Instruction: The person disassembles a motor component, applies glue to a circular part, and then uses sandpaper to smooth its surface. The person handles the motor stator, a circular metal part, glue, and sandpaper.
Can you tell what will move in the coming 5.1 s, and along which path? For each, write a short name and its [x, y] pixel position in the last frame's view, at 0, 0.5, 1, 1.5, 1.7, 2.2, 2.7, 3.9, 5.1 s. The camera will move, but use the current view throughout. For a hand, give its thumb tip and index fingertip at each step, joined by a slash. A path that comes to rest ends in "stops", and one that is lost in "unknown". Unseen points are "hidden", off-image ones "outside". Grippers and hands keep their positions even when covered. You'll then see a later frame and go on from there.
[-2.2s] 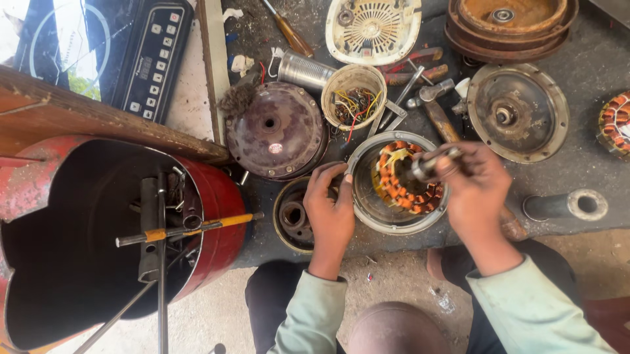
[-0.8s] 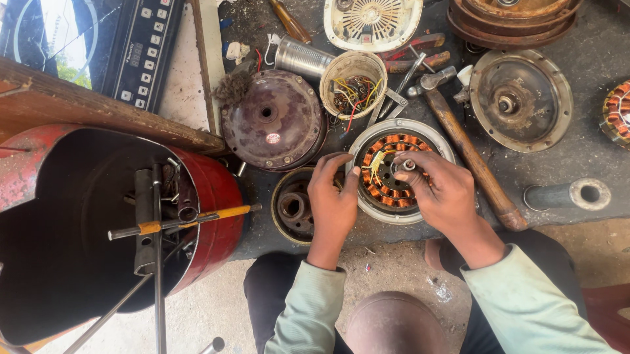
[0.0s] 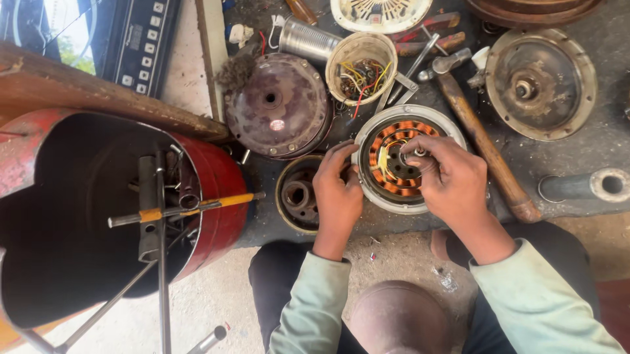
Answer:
copper-wound motor stator with shaft: [405, 157] [465, 160] [432, 174] [432, 174] [432, 174] [432, 174] [432, 174] [432, 174] outside
round silver motor housing: [408, 160] [459, 163] [567, 176] [597, 175] [447, 188] [447, 188] [447, 188] [447, 188] outside
brass-coloured metal ring: [306, 194] [306, 194] [306, 194] [306, 194] [306, 194] [306, 194] [456, 270] hidden hidden
left hand: [351, 170]/[355, 146] [400, 173]/[408, 148] [487, 183]/[504, 151] [514, 184]/[528, 151] [478, 217]/[483, 181] [558, 341]/[468, 288] [524, 317]/[373, 263] unknown
right hand: [416, 156]/[409, 145] [460, 165]/[481, 139] outside outside outside outside outside unknown

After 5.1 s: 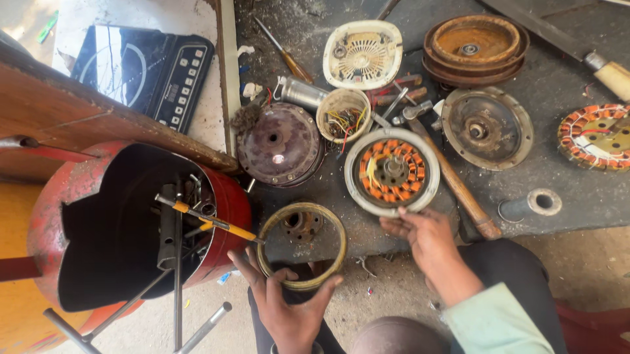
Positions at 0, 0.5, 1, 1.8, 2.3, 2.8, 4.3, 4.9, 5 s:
copper-wound motor stator with shaft: [392, 170] [381, 141] [390, 128] stops
round silver motor housing: [392, 172] [381, 143] [392, 129] stops
brass-coloured metal ring: [301, 246] [340, 235] [357, 195] [394, 169] [380, 174] [359, 171] [360, 162] [398, 141] [394, 136]
left hand: [339, 280]/[291, 273] [367, 275]/[328, 255] [368, 222]/[352, 204] [398, 165]/[399, 152] [380, 172]/[379, 162] [352, 165]/[353, 150] [317, 157]/[341, 161] [369, 152]/[380, 148] [370, 150]/[378, 144]
right hand: [405, 209]/[397, 204] [395, 174]/[393, 170] [402, 182]/[399, 180] [423, 214]/[396, 181] [398, 229]/[376, 203] [393, 180]/[378, 177] [398, 154]/[388, 146] [423, 111]/[408, 111] [419, 107]/[406, 107]

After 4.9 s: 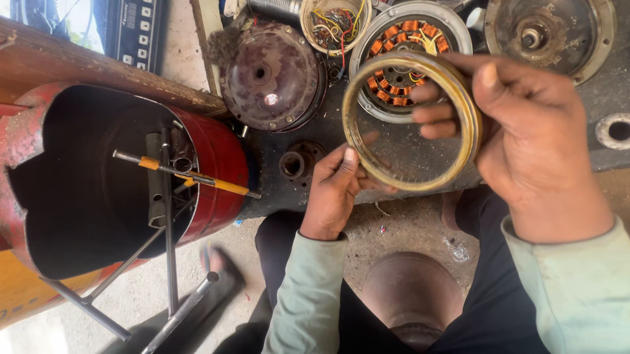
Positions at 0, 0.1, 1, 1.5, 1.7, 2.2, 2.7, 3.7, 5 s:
brass-coloured metal ring: [411, 121] [404, 110] [328, 112] [311, 104] [299, 113] [283, 120] [271, 123] [247, 116] [206, 144]
left hand: [350, 149]/[376, 137] [352, 146]/[371, 129] [286, 146]/[277, 123] [271, 138]/[265, 116] [257, 143]/[248, 122] [245, 146]/[226, 124] [220, 144]/[215, 117] [262, 138]/[233, 94] [196, 157]/[195, 122]
right hand: [485, 65]/[440, 61] [476, 54]/[433, 51] [389, 84]/[386, 82] [366, 77]/[361, 75] [355, 88]/[349, 86] [334, 102]/[328, 97] [312, 120]/[311, 109] [287, 165]/[288, 171] [238, 239]/[197, 184]

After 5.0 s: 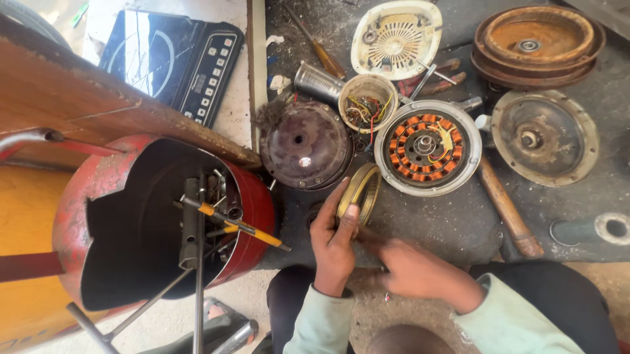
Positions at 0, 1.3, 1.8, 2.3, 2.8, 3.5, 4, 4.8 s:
brass-coloured metal ring: [359, 196] [383, 197] [368, 204] [364, 199] [369, 202] [361, 206] [356, 204] [342, 212]
left hand: [356, 204]/[347, 178] [370, 207]/[369, 216] [358, 202]/[361, 193] [343, 201]/[348, 197] [351, 208]/[354, 203] [341, 206]/[346, 202] [338, 206]/[342, 203] [327, 216]/[331, 213]
right hand: [368, 274]/[349, 225] [390, 217]/[384, 177] [405, 221]/[382, 187] [370, 258]/[346, 225] [382, 255]/[360, 227] [395, 216]/[390, 206] [367, 263]/[363, 239] [371, 256]/[353, 217]

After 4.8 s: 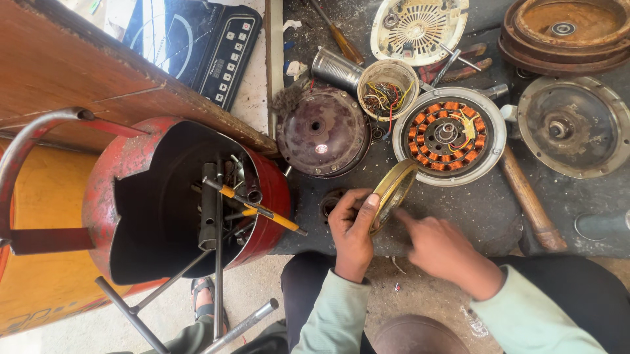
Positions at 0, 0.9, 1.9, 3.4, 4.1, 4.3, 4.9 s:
brass-coloured metal ring: [392, 195] [362, 265] [377, 251] [388, 279] [398, 275] [391, 282] [365, 272]
glue bottle with red nozzle: hidden [611, 158] outside [432, 253] [468, 287] [448, 279] [432, 266]
left hand: [374, 199]/[377, 196] [338, 260]/[362, 262] [352, 250]/[364, 232] [363, 281]/[374, 253] [384, 284]/[385, 283] [374, 281]/[379, 275] [349, 281]/[358, 283]
right hand: [417, 247]/[396, 203] outside outside [417, 262]/[444, 231] [446, 292]/[494, 278] [432, 287]/[467, 266] [419, 279]/[450, 246]

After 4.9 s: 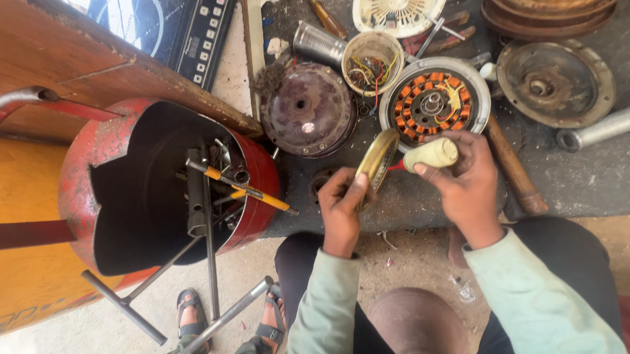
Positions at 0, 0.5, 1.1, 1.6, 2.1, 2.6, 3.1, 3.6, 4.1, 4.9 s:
brass-coloured metal ring: [375, 168] [382, 174] [376, 172] [384, 168] [384, 176] [398, 164] [391, 162] [397, 163] [399, 167] [403, 166]
glue bottle with red nozzle: [429, 155] [409, 175] [420, 164] [422, 161] [424, 166] [434, 157] [412, 168] [412, 173] [417, 172] [418, 175]
left hand: [362, 175]/[369, 179] [369, 180]/[377, 178] [365, 182]/[373, 169] [361, 170]/[372, 197] [360, 172]/[367, 186] [378, 176]/[383, 164] [367, 174]/[373, 189] [371, 176]/[381, 186] [373, 179]/[382, 186] [376, 177]/[384, 183]
right hand: [419, 168]/[443, 137] [402, 187]/[417, 154] [408, 176]/[430, 146] [411, 174]/[431, 143] [413, 178]/[432, 148] [424, 168]/[445, 138] [403, 177]/[421, 147] [408, 181]/[423, 150] [409, 181]/[426, 153] [410, 182]/[429, 153]

